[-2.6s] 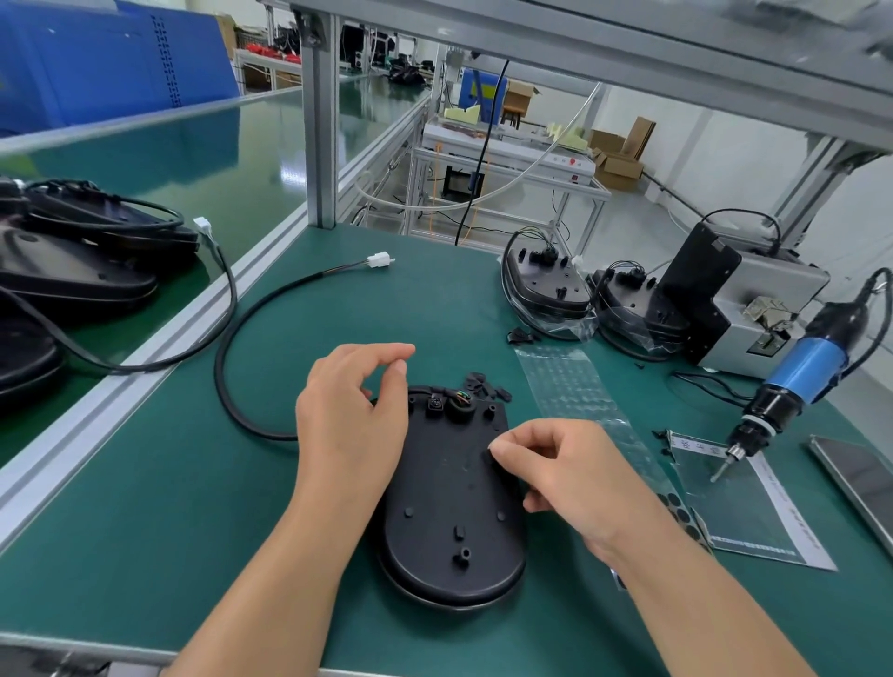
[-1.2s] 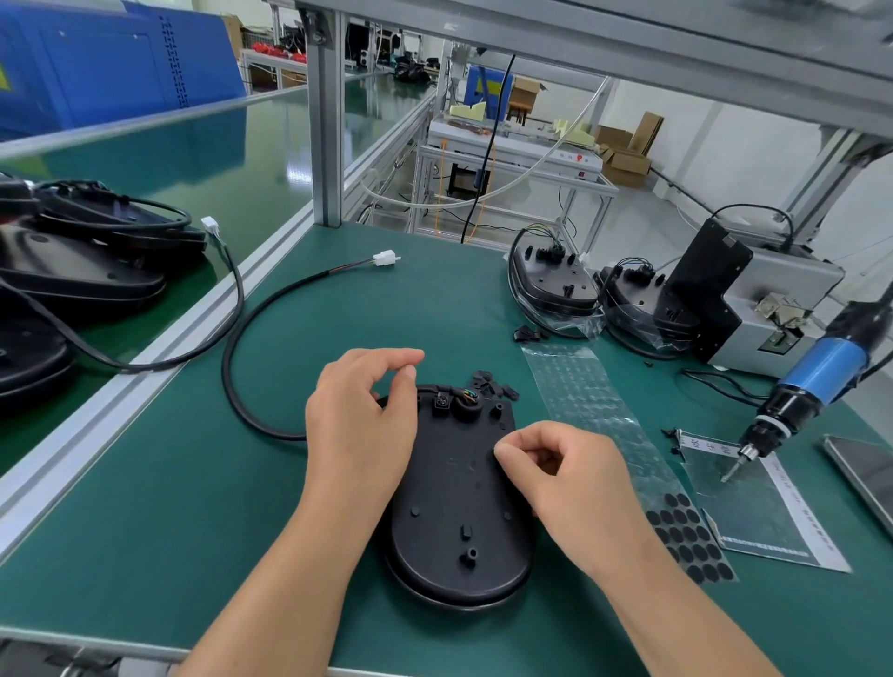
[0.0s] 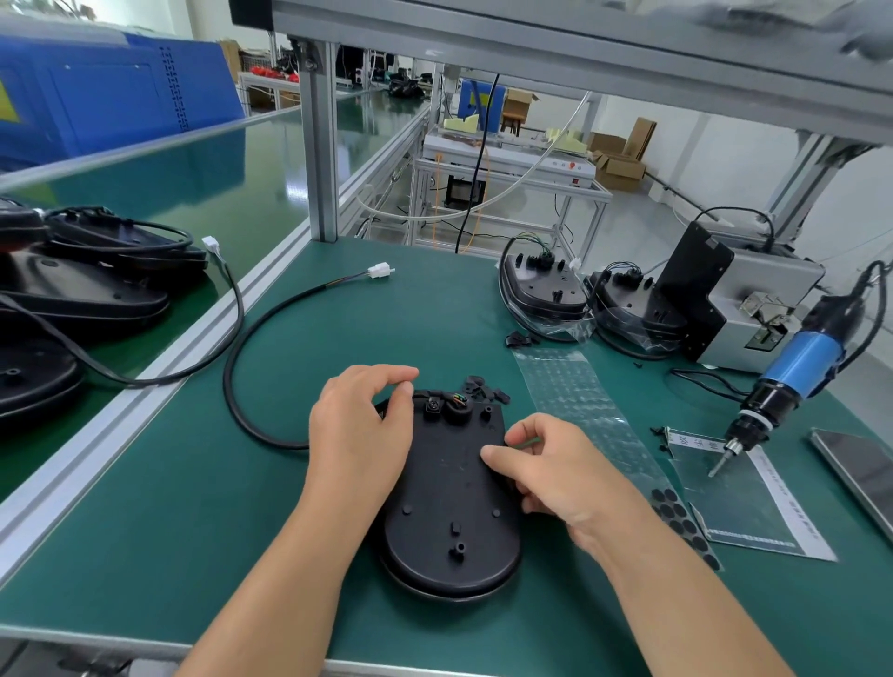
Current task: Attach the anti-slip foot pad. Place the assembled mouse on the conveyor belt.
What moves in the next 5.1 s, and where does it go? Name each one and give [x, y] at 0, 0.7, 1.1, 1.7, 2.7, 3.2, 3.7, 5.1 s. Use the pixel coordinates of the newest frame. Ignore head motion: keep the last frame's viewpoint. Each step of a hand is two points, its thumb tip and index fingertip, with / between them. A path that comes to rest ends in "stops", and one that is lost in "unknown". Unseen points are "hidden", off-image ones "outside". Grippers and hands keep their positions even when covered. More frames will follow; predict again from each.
black oval mouse housing with cable: [451, 496] [451, 496] [469, 504] [446, 500] outside outside outside outside
black oval mouse housing with cable and plastic wrap: [544, 286] [544, 286] [544, 286] [544, 286] [544, 286] [544, 286] [544, 286] [578, 287]
left hand: [401, 379]/[417, 365] [299, 341]/[311, 330] [453, 409]/[489, 383] [383, 394]/[342, 432] outside outside [110, 130]/[90, 90] [569, 281]/[535, 285]
right hand: [480, 448]/[500, 443] [514, 427]/[505, 440] [512, 336]/[493, 358] [486, 437]/[499, 391] [297, 356]/[280, 372] [287, 366]/[273, 380] [406, 323]/[384, 330] [616, 341]/[603, 339]

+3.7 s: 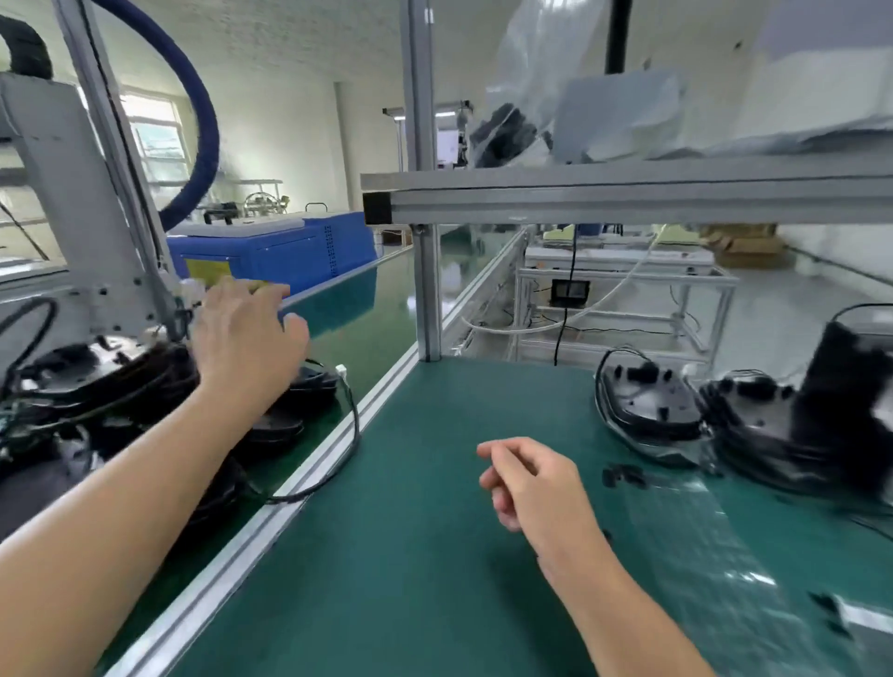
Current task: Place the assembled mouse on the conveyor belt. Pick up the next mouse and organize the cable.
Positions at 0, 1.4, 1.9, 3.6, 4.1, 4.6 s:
black oval mouse housing with cable and plastic wrap: [652, 405] [679, 406] [679, 366] [631, 639] stops
left hand: [286, 316]/[279, 291] [682, 395]/[644, 399] [661, 352]/[671, 370] [487, 319]/[506, 346] [426, 291]/[459, 296] [389, 337]/[412, 356]
right hand: [497, 453]/[476, 461] [747, 474]/[727, 472] [759, 457]/[716, 473] [436, 516]/[409, 527] unknown

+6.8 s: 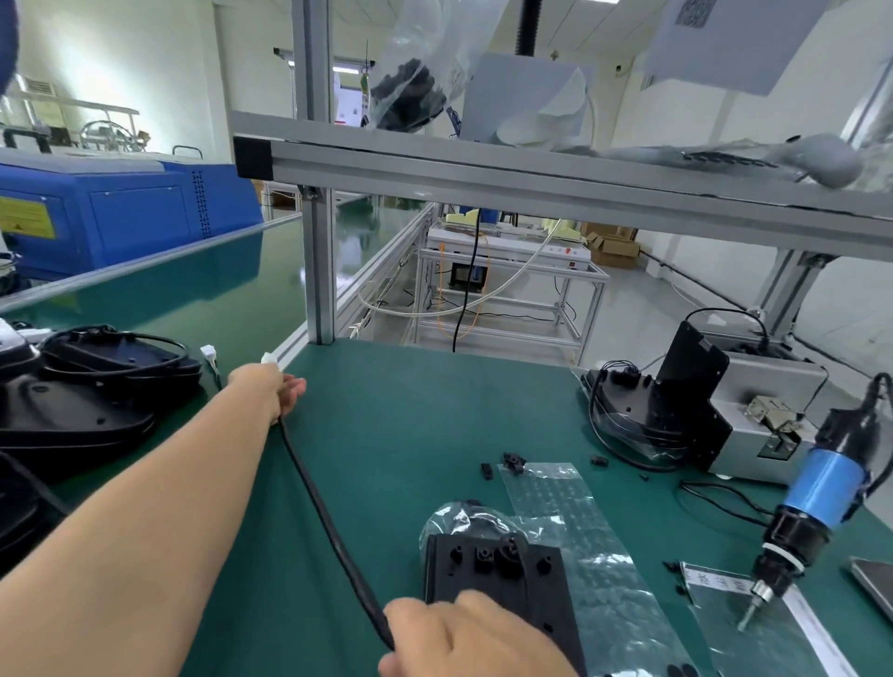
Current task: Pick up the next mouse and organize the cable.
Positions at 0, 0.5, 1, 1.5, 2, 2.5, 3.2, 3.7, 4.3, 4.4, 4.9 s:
small black cable clamp: hidden hidden hidden hidden hidden hidden hidden [522, 526] [554, 569] [558, 572] [571, 549]
left hand: [272, 368]/[292, 383] [323, 413]/[285, 426] [337, 404]/[370, 473] [402, 513]/[432, 517] [311, 408]/[339, 469] [311, 549]/[317, 610] [471, 486]/[472, 483] [514, 525]/[532, 526] [545, 572]/[551, 566] [547, 570]/[557, 568] [556, 539]/[595, 528]
right hand: [376, 581]/[375, 570] [507, 462]/[487, 480] [530, 428]/[508, 448] [543, 430]/[537, 394] [521, 444]/[509, 460] [532, 543]/[509, 547] [550, 585]/[529, 590] [538, 592]/[522, 624] [566, 586]/[569, 550] [574, 581]/[572, 575] [569, 547]/[573, 550]

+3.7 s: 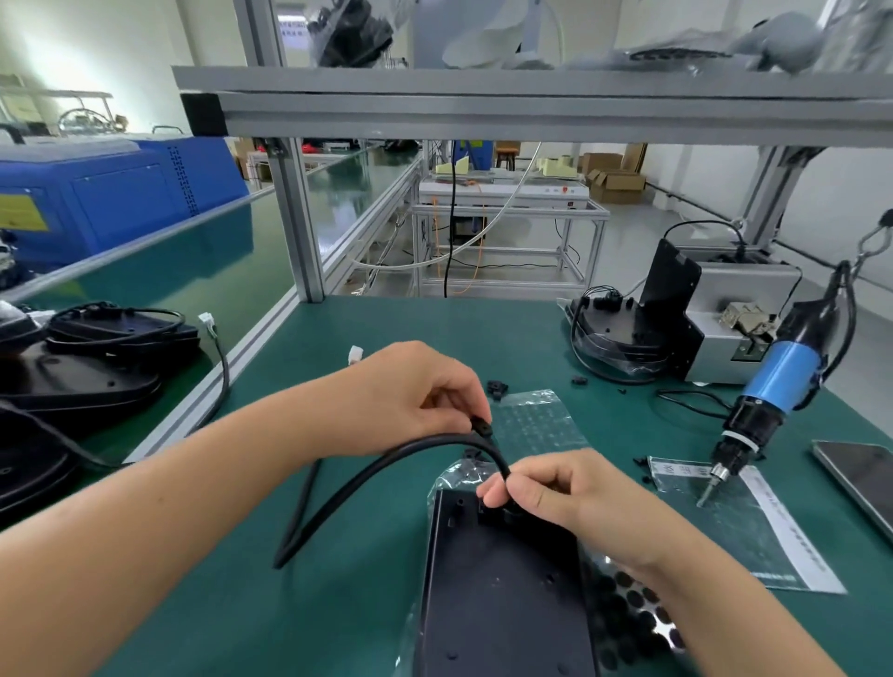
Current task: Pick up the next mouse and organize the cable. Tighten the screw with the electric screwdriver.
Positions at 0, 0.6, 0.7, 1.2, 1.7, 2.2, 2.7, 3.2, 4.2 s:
small black cable clamp: [480, 426] [502, 454] [504, 455] [512, 433] [485, 452] [487, 481] [484, 494] [492, 498] hidden
left hand: [472, 426]/[488, 425] [494, 456]/[500, 452] [496, 454]/[505, 452] [498, 425]/[530, 411] [481, 441]/[495, 442] [495, 460]/[506, 471] [464, 484]/[477, 490] [493, 488]/[491, 487] [640, 458]/[642, 434]
right hand: [500, 481]/[484, 506] [513, 466]/[512, 435] [518, 460]/[513, 453] [515, 434]/[513, 432] [504, 486]/[491, 492] [499, 484]/[500, 498] [500, 489]/[504, 496] [504, 486]/[506, 495] [798, 412]/[806, 409]

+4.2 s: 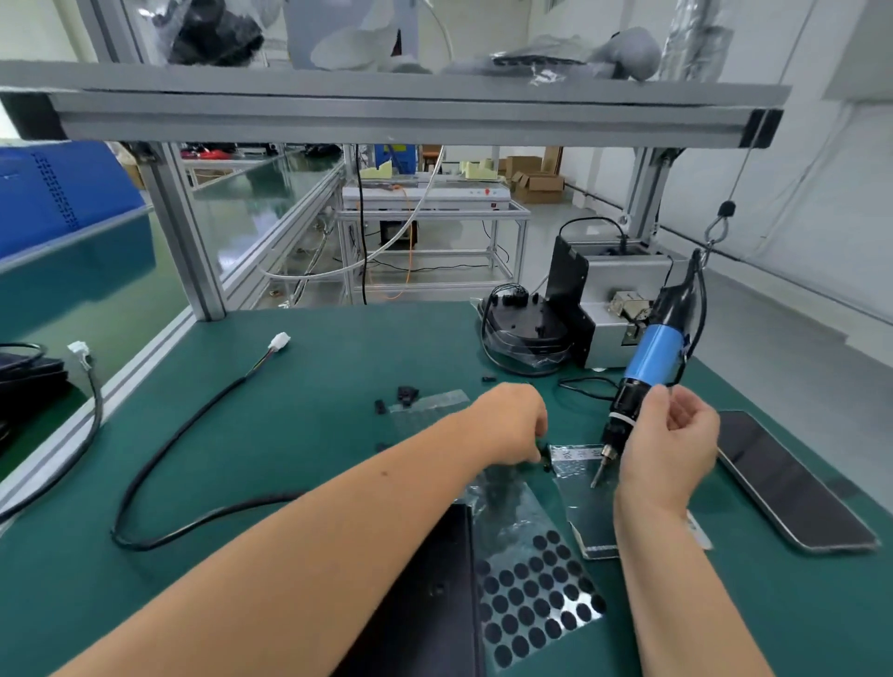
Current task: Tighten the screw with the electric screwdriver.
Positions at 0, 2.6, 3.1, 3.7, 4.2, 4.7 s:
blue and black electric screwdriver: [654, 356] hidden [465, 322] [389, 342] [343, 355] [321, 348]
small black screw: hidden hidden [350, 522] [328, 523] hidden hidden
left hand: [540, 447]/[543, 424] [367, 469]/[374, 481] [379, 497]/[379, 505] [381, 491]/[374, 504] [380, 490]/[361, 521] [383, 492]/[359, 522]

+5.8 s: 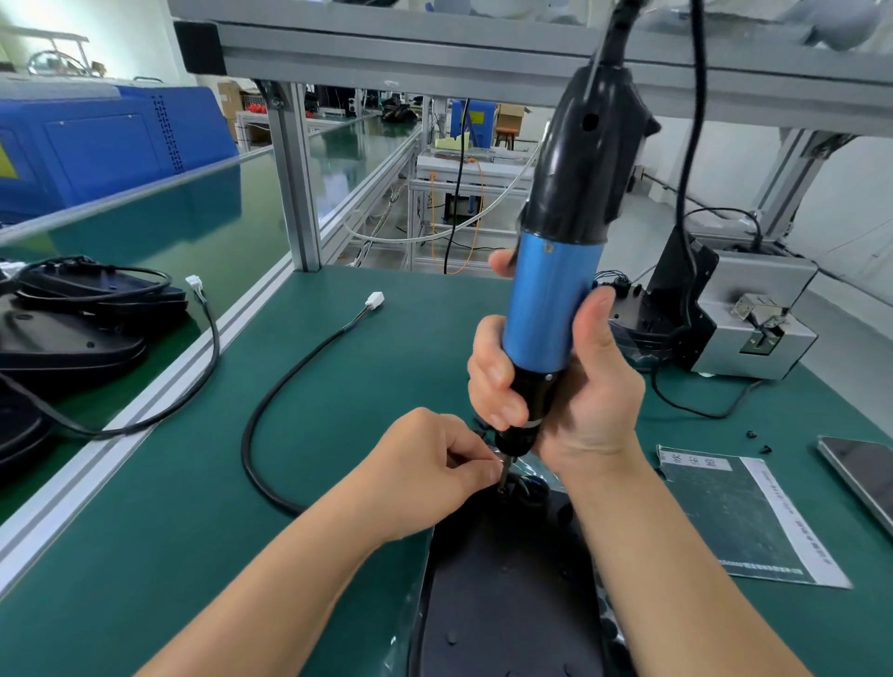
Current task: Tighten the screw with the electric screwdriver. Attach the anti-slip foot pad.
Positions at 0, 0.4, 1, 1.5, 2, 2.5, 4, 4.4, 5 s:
black oval mouse housing with cable and plastic wrap: [505, 592] [505, 592] [491, 572] [450, 550] [450, 550] [450, 550] [473, 560] [477, 564] [476, 568]
blue and black electric screwdriver: [548, 302] [613, 261] [804, 368] stops
clear sheet of round black foot pads: [652, 633] [652, 633] [652, 633] [652, 633] [704, 615] [664, 607] [608, 603] stops
small black cable clamp: hidden [503, 496] [446, 481] [453, 483] [453, 483] [453, 483] hidden hidden hidden
round black foot pad: hidden hidden hidden hidden hidden [601, 537] [496, 506] stops
left hand: [500, 463]/[504, 479] [502, 464]/[503, 481] [440, 477]/[458, 451] [674, 618]/[571, 521] [613, 573]/[579, 532] [602, 553]/[577, 530] [409, 410]/[428, 402] stops
right hand: [584, 283]/[475, 265] [641, 234]/[527, 200] [805, 346]/[784, 365] [703, 409]/[690, 389] [607, 560]/[606, 531] [608, 538]/[607, 533] [489, 501]/[493, 504] stops

